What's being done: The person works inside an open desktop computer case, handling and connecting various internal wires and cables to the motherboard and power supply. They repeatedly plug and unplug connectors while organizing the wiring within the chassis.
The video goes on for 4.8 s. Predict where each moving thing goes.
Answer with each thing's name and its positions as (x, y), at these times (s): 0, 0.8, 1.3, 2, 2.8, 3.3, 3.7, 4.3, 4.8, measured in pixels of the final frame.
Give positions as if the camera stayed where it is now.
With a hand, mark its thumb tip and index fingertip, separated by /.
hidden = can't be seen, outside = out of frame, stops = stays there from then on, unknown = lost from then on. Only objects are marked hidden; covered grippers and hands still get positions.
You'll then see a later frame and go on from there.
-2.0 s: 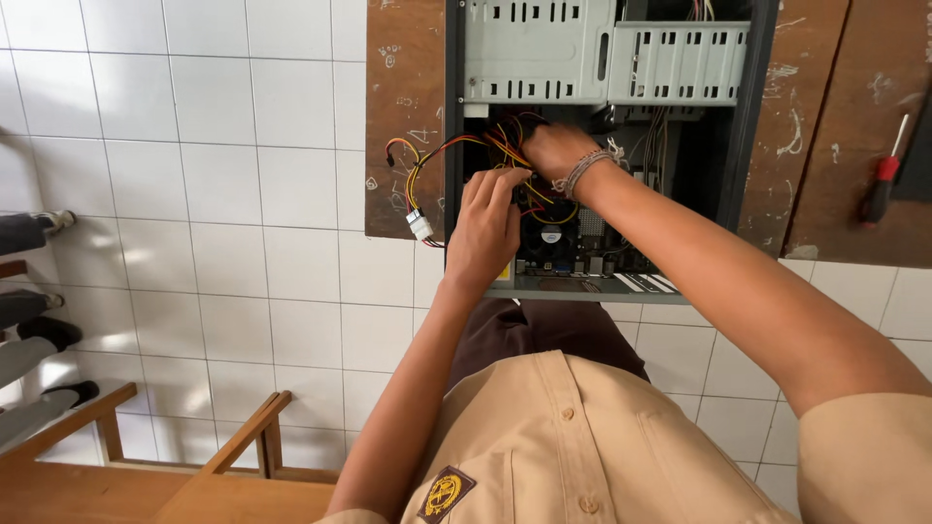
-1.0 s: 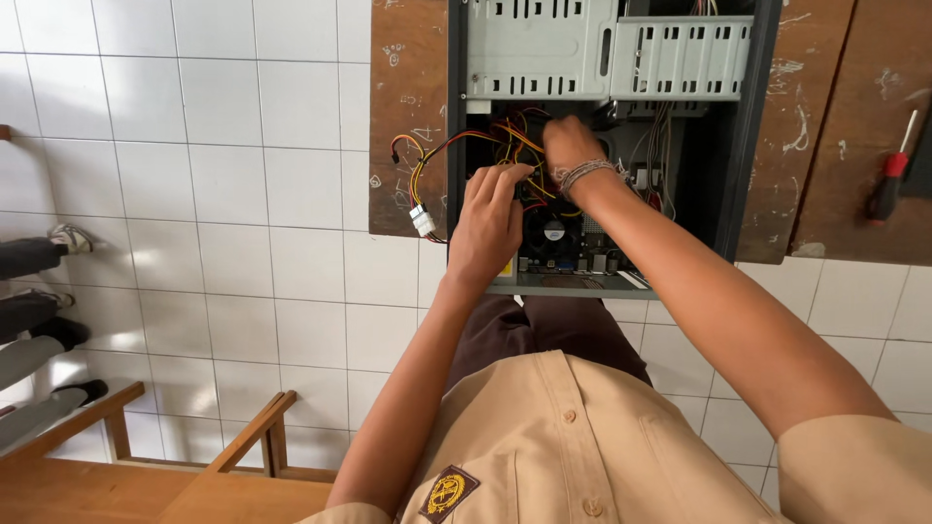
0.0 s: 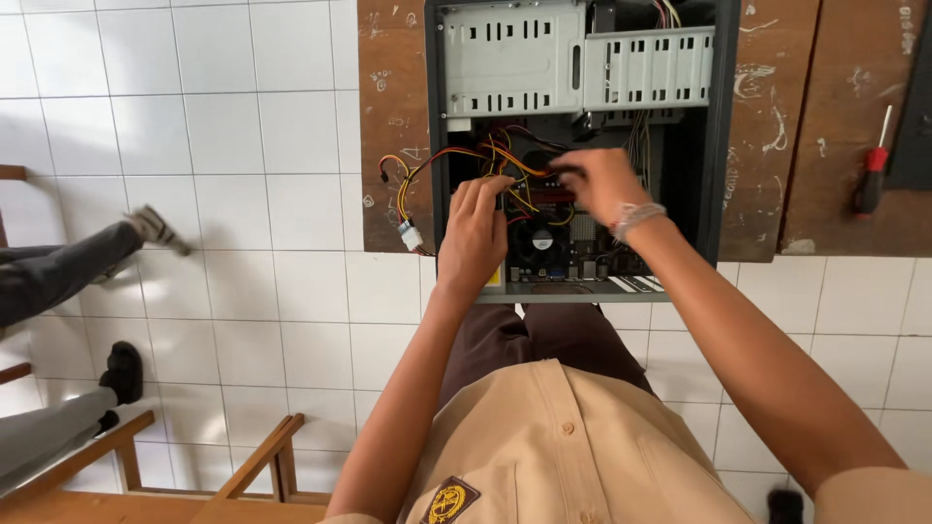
yellow and black CPU power cable: (530, 169) (612, 184) (652, 178) (622, 181) (599, 170) (563, 206) (547, 221) (530, 232) (529, 235)
left hand: (492, 207)/(511, 182) (518, 210)/(537, 162) (616, 239)/(609, 214) (582, 231)/(581, 219) (575, 235)/(577, 219) (541, 254)/(553, 243) (524, 225)/(551, 222) (514, 216)/(540, 212) (514, 216)/(540, 212)
right hand: (561, 184)/(550, 173) (606, 202)/(603, 197) (613, 198)/(608, 182) (587, 245)/(585, 218) (586, 237)/(585, 221) (571, 271)/(568, 256) (557, 272)/(553, 263) (555, 271)/(563, 264) (556, 274)/(562, 267)

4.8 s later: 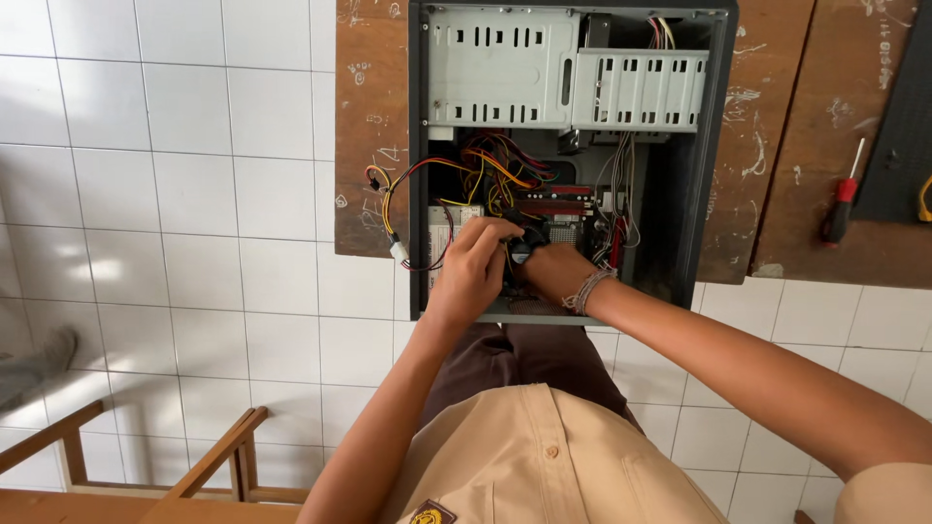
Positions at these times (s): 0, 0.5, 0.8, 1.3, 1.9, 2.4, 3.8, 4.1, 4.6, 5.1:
yellow and black CPU power cable: (510, 255) (510, 255) (507, 256) (507, 255) (506, 255) (506, 256) (505, 206) (539, 219) (543, 230) (527, 235)
left hand: (495, 236)/(523, 234) (498, 237)/(524, 235) (496, 236)/(520, 234) (495, 236)/(520, 234) (492, 236)/(519, 234) (493, 238)/(518, 234) (525, 248)/(555, 242) (512, 259)/(528, 254) (532, 277)/(520, 258) (507, 263)/(513, 250)
right hand: (534, 288)/(540, 281) (533, 289)/(548, 284) (532, 285)/(544, 281) (533, 268)/(540, 282) (527, 266)/(537, 282) (530, 269)/(539, 285) (522, 285)/(522, 272) (535, 255)/(529, 249) (539, 276)/(536, 262) (534, 281)/(534, 271)

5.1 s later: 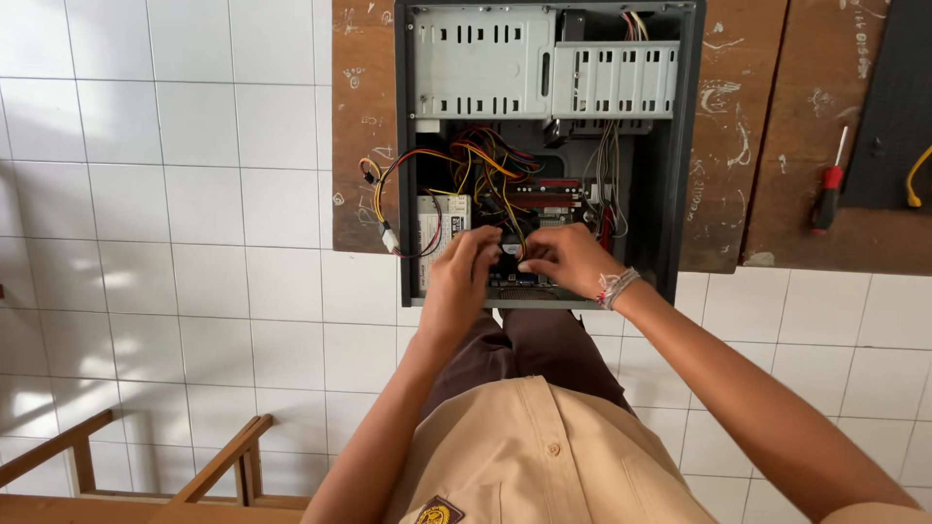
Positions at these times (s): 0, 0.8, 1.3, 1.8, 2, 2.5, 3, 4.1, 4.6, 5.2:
yellow and black CPU power cable: (514, 223) (499, 246) (497, 247) (497, 249) (498, 250) (500, 249) (500, 250) (501, 233) stops
red and yellow power cable with black connectors: hidden hidden hidden hidden hidden hidden hidden (490, 203) (526, 193) (521, 185)
left hand: (491, 246)/(497, 233) (478, 221)/(496, 211) (477, 220)/(494, 211) (478, 223)/(495, 212) (477, 223)/(494, 210) (477, 223)/(492, 211) (476, 223)/(492, 211) (462, 219)/(483, 210) (501, 228)/(511, 192) (492, 216)/(493, 203)
right hand: (521, 267)/(521, 257) (529, 272)/(536, 270) (526, 273)/(535, 274) (524, 273)/(537, 274) (525, 271)/(536, 275) (527, 271)/(536, 274) (521, 267)/(529, 272) (511, 227)/(504, 215) (540, 199)/(541, 192) (552, 191)/(552, 182)

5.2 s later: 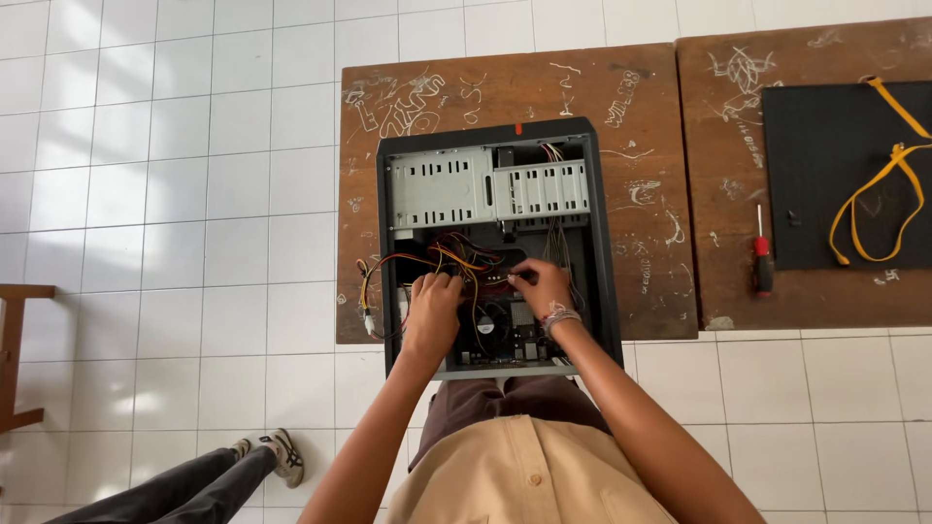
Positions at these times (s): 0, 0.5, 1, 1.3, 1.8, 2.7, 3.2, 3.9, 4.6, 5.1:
multicolored power cable with white connector: (366, 282) (366, 282) (366, 282) (366, 282) (366, 282) (366, 282) (366, 282) (360, 280) (433, 267) (443, 267)
red and yellow power cable with black connectors: (484, 274) (443, 252) (433, 255) (471, 254) (486, 275) (493, 275) (508, 271) (522, 274) stops
left hand: (461, 300)/(460, 290) (416, 235)/(415, 224) (391, 242)/(397, 230) (447, 257)/(431, 236) (457, 275)/(458, 259) (464, 279)/(472, 287) (447, 267)/(455, 250) (353, 267)/(356, 249) (439, 276)/(442, 242) (437, 278)/(445, 249)
right hand: (510, 277)/(510, 269) (464, 277)/(473, 283) (501, 267)/(499, 266) (498, 264)/(501, 242) (516, 289)/(519, 273) (520, 289)/(523, 282) (554, 274)/(566, 265) (570, 270)/(580, 262) (563, 268)/(573, 262) (561, 269)/(571, 262)

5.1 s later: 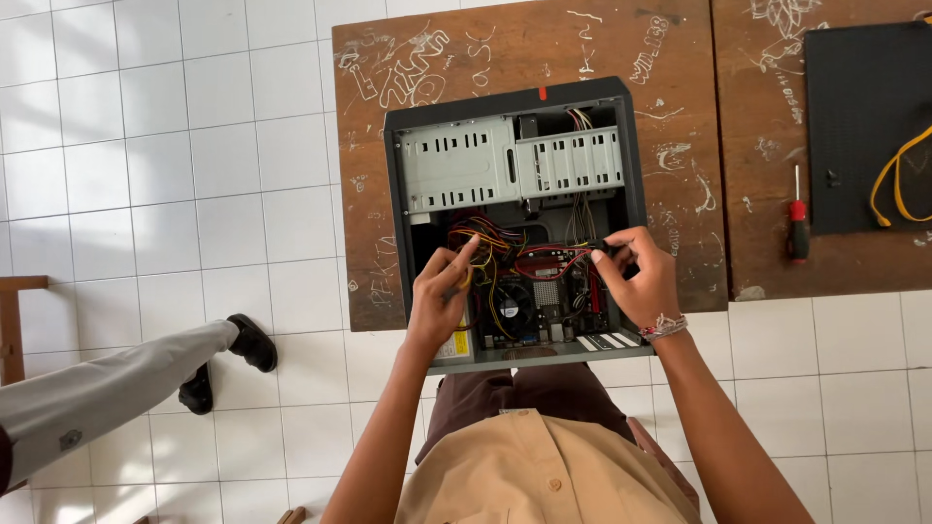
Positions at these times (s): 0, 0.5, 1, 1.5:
multicolored power cable with white connector: (469, 255) (466, 264) (468, 266) (415, 264)
left hand: (466, 269)/(474, 237) (478, 271)/(486, 266) (487, 279)/(485, 267) (410, 251)/(423, 228)

